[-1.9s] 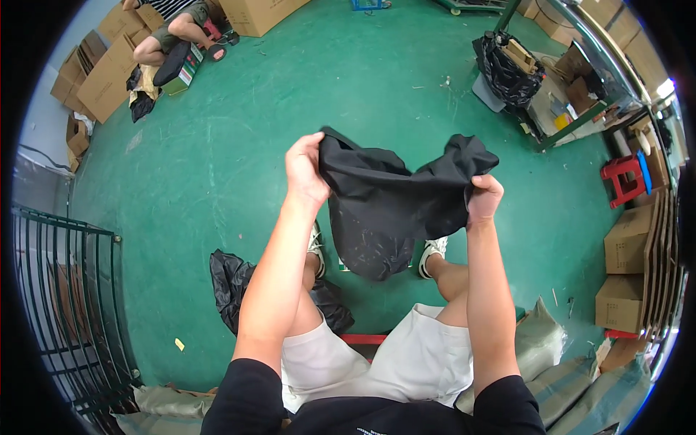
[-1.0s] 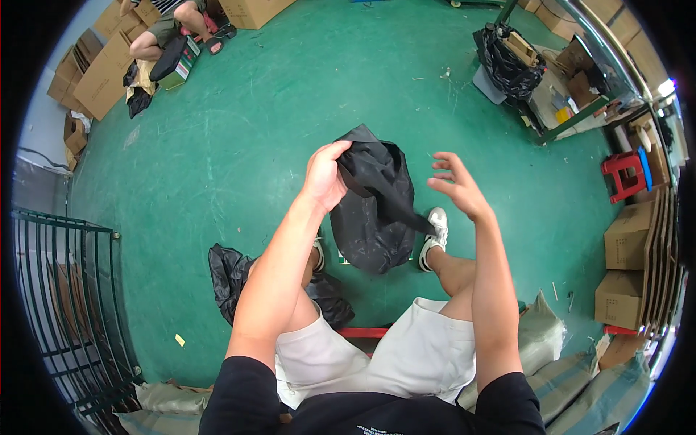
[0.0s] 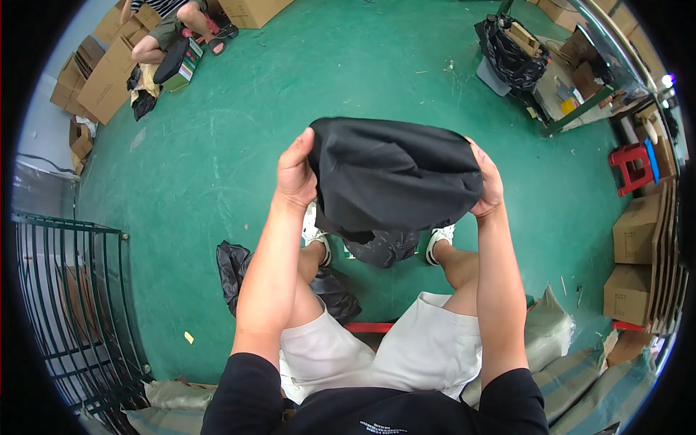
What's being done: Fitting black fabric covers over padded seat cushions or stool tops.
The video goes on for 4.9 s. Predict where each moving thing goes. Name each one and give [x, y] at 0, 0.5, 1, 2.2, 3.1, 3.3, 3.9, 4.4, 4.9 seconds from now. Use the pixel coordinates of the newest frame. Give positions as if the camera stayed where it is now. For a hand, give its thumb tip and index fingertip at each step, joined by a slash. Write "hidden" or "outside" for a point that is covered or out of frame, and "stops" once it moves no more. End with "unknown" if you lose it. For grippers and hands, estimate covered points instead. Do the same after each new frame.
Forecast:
black fabric cover: [396, 174] [410, 169] [408, 173] [385, 144] [401, 176] [413, 167] [429, 169] [411, 154] [422, 162]
left hand: [308, 136]/[337, 133] [343, 162]/[369, 135] [332, 150]/[364, 126] [314, 137]/[333, 101] [313, 148]/[327, 135] [339, 147]/[351, 139] [366, 150]/[352, 136] [374, 145]/[354, 135] [380, 140]/[369, 121]
right hand: [475, 147]/[456, 140] [478, 178]/[461, 142] [486, 159]/[471, 136] [488, 137]/[448, 131] [457, 150]/[443, 146] [475, 141]/[458, 134] [467, 153]/[455, 138] [482, 138]/[457, 131] [471, 144]/[457, 133]

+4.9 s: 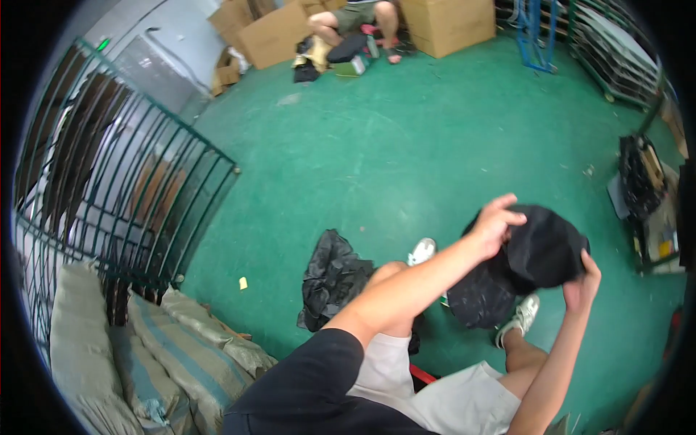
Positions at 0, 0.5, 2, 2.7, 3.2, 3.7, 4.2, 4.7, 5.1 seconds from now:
black fabric cover: [541, 247] [552, 177] [485, 261] [480, 301] stops
black fabric cover: hidden hidden hidden hidden [322, 298] [320, 304] [298, 285] [470, 188] [511, 244]
left hand: [520, 213]/[515, 192] [512, 151]/[513, 127] [444, 281]/[435, 275] [437, 184]/[436, 177] [341, 305]/[333, 298] [334, 306]/[330, 302] [281, 271]/[275, 274] [403, 166]/[428, 163] [491, 195]/[489, 187]
right hand: [583, 247]/[576, 233] [584, 191]/[577, 185] [496, 310]/[496, 318] [547, 293]/[552, 286] [519, 307]/[525, 292] [513, 306]/[518, 289] [509, 297]/[514, 278] [504, 264]/[522, 232] [527, 261]/[540, 239]

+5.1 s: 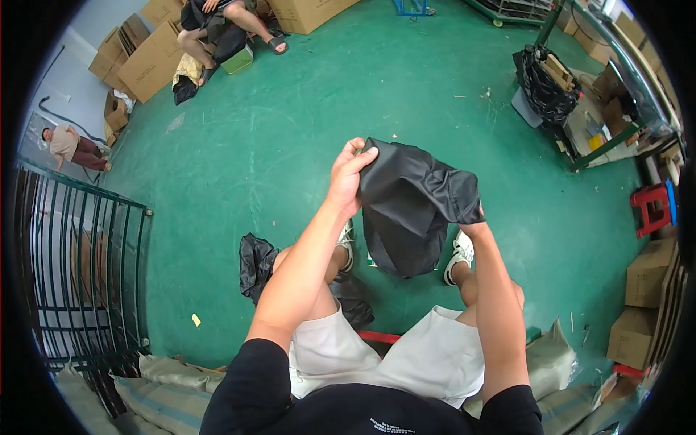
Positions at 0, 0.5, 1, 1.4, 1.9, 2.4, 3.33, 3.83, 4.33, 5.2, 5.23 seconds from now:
black fabric cover: [415, 190] [444, 184] [413, 194] [434, 189] [424, 189] [421, 206] [425, 202] [427, 198] [430, 185] [441, 181] [441, 180]
left hand: [373, 150]/[370, 142] [407, 167]/[414, 171] [388, 158]/[404, 160] [414, 167]/[399, 154] [380, 155]/[376, 145] [359, 151]/[380, 155] [363, 145]/[394, 150] [351, 160]/[389, 144] [342, 136]/[381, 130] [394, 170]/[375, 131] [391, 166]/[373, 129]
right hand: [441, 201]/[448, 175] [427, 226]/[422, 215] [441, 188]/[452, 173] [480, 177]/[477, 166] [474, 179]/[469, 176] [496, 187]/[479, 174] [503, 184]/[466, 181] [539, 203]/[483, 167] [530, 194]/[476, 179] [514, 181]/[494, 173] [511, 179]/[491, 174]

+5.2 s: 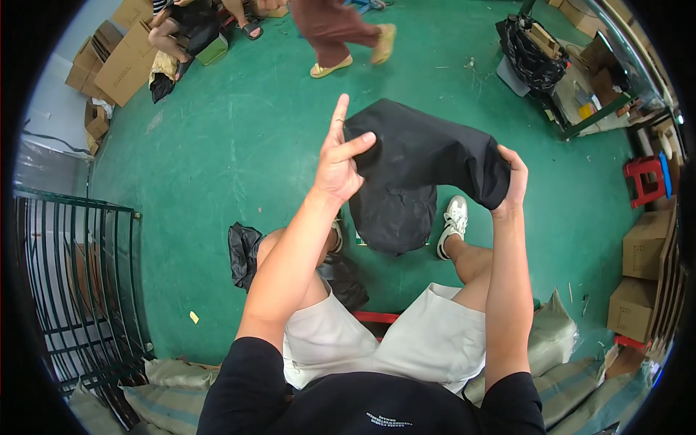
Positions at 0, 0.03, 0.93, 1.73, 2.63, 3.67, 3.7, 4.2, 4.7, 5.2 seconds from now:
black fabric cover: [426, 150] [426, 148] [403, 91] [393, 186] stops
black fabric cover: hidden hidden hidden hidden hidden [282, 285] [277, 285] [266, 276] [244, 135] [416, 165]
left hand: [374, 141]/[352, 103] [370, 137]/[349, 100] [357, 69]/[330, 55] [362, 200]/[345, 200] [365, 226]/[347, 212] [303, 288]/[298, 287] [295, 287]/[289, 285] [241, 260]/[236, 256] [316, 169]/[326, 146] [432, 236]/[437, 222]
right hand: [505, 147]/[483, 139] [502, 146]/[480, 141] [458, 83]/[451, 79] [429, 206]/[436, 208] [428, 233]/[435, 236] [440, 218]/[439, 202] [439, 218]/[438, 202] [434, 219]/[434, 202] [412, 197]/[400, 191] [460, 174]/[455, 145]

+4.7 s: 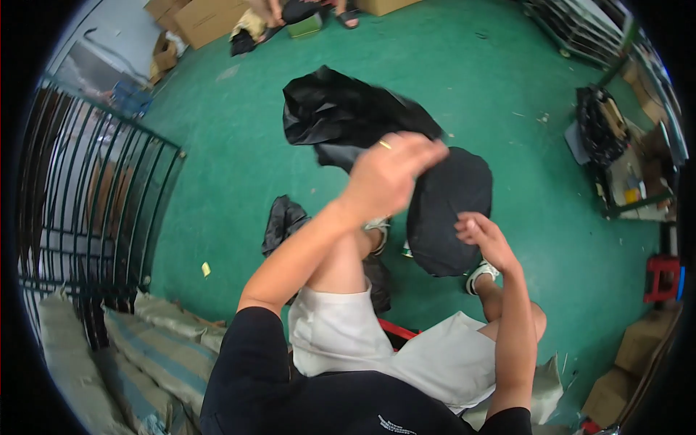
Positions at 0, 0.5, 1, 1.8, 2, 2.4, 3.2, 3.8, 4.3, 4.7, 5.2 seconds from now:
black fabric cover: [353, 114] [487, 197] [456, 172] [460, 215] [450, 220] [466, 212] [480, 206] [488, 210] [501, 201] [506, 188] [476, 193]
left hand: [411, 170]/[430, 153] [487, 264]/[495, 253] [464, 152]/[468, 151] [463, 174]/[480, 176] [460, 181]/[476, 180] [456, 187]/[464, 148] [445, 154]/[451, 158] [448, 135]/[470, 157] [419, 136]/[472, 138] [443, 134]/[469, 133] [422, 137]/[424, 131]
right hand: [476, 224]/[463, 216] [521, 217]/[522, 190] [464, 232]/[470, 206] [487, 214]/[491, 179] [469, 219]/[469, 197] [514, 202]/[510, 203] [526, 201]/[523, 199] [554, 207]/[535, 195] [586, 238]/[542, 191] [586, 217]/[553, 181] [553, 195]/[514, 187]

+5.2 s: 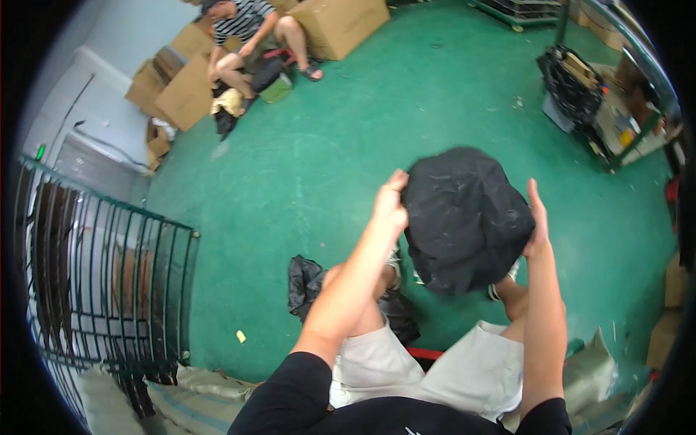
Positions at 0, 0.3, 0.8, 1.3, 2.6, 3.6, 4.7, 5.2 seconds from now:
black fabric cover: [468, 209] [476, 203] [485, 199] [473, 201] [461, 218] [468, 213] [476, 191] [477, 206]
left hand: [405, 172]/[407, 165] [414, 167]/[408, 149] [423, 171]/[433, 161] [418, 175]/[431, 172] [458, 195]/[452, 187] [477, 216]/[439, 184] [450, 195]/[414, 155] [470, 217]/[440, 155]
right hand: [541, 184]/[502, 190] [548, 187]/[514, 181] [537, 189]/[520, 178] [508, 197]/[504, 181] [473, 216]/[471, 208] [481, 220]/[486, 224] [516, 181]/[510, 169] [499, 191]/[489, 192]

